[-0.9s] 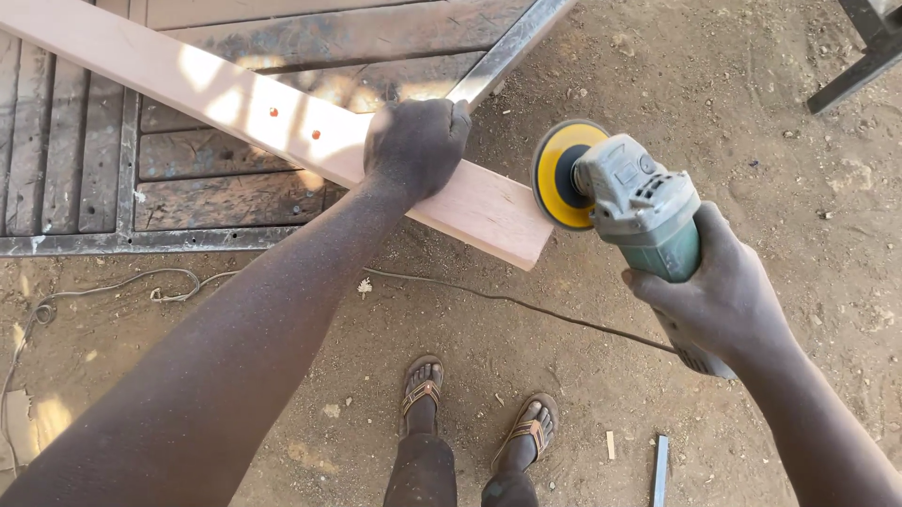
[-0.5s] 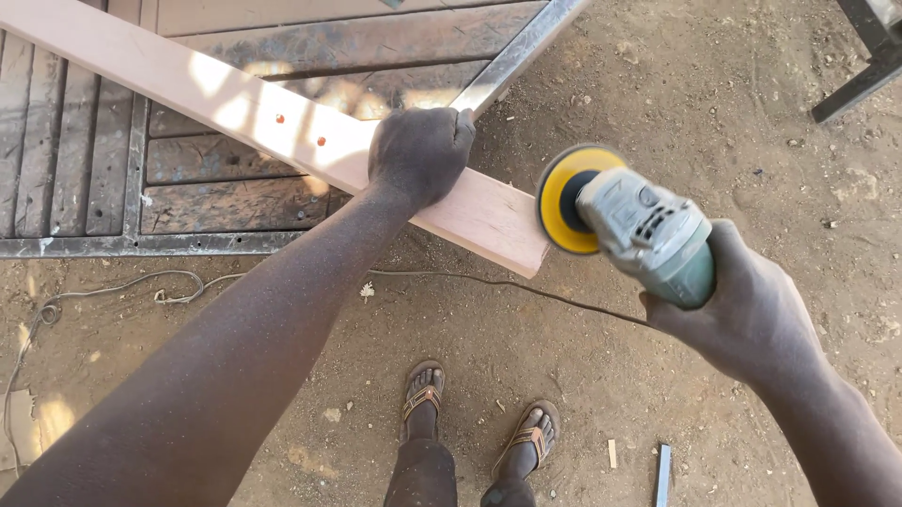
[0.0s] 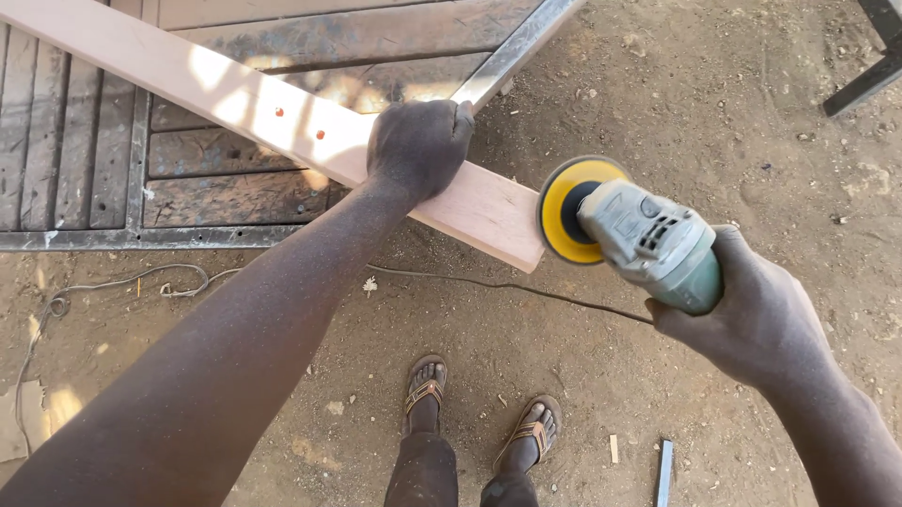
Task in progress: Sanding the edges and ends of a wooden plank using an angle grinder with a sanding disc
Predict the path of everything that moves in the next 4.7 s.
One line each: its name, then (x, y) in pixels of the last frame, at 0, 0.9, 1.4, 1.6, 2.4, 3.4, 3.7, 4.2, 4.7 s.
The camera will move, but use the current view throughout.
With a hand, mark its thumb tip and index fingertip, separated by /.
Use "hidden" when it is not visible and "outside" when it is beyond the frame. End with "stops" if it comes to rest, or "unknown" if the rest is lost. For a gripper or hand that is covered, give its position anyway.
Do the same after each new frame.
long pale wooden plank: (271, 111) (271, 112) (260, 129) (255, 106) (256, 106) (260, 103) (255, 100) (248, 97) (244, 86)
green angle grinder with yellow sanding disc: (660, 251) (682, 241) (660, 388) (664, 393) (687, 224) (677, 234) (701, 241) (639, 303) (578, 373)
left hand: (463, 107)/(444, 139) (475, 108)/(447, 143) (479, 268)/(508, 198) (516, 198)/(494, 193) (446, 123)/(420, 166) (443, 127)/(424, 162) (446, 124)/(429, 163) (437, 132)/(414, 157) (433, 129)/(419, 161)
right hand: (654, 314)/(685, 249) (652, 282)/(690, 268) (634, 415)/(652, 391) (632, 425)/(657, 388) (652, 268)/(685, 228) (662, 293)/(702, 243) (675, 295)/(711, 244) (612, 332)/(625, 307) (563, 388)/(561, 376)

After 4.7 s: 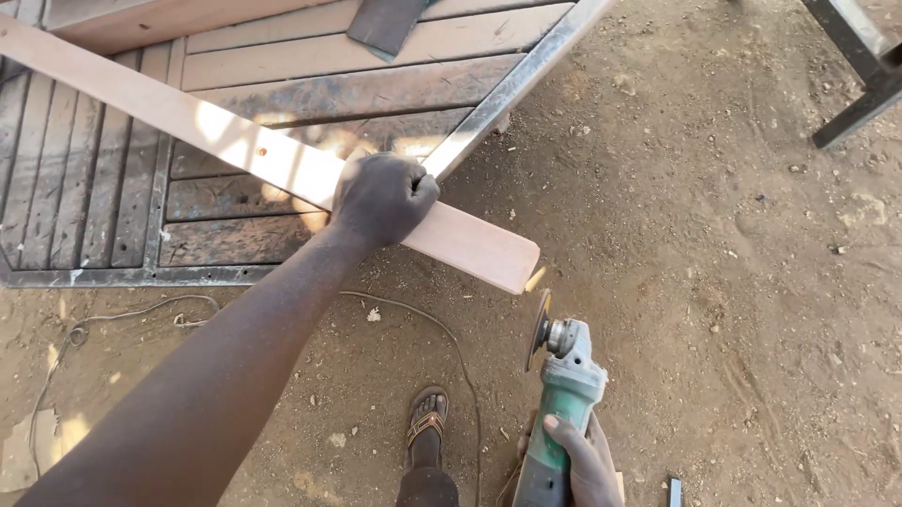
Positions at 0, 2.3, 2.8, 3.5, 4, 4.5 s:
long pale wooden plank: (254, 148) outside hidden outside outside outside
green angle grinder with yellow sanding disc: (564, 406) hidden hidden outside outside outside
left hand: (422, 179)/(409, 207) outside unknown

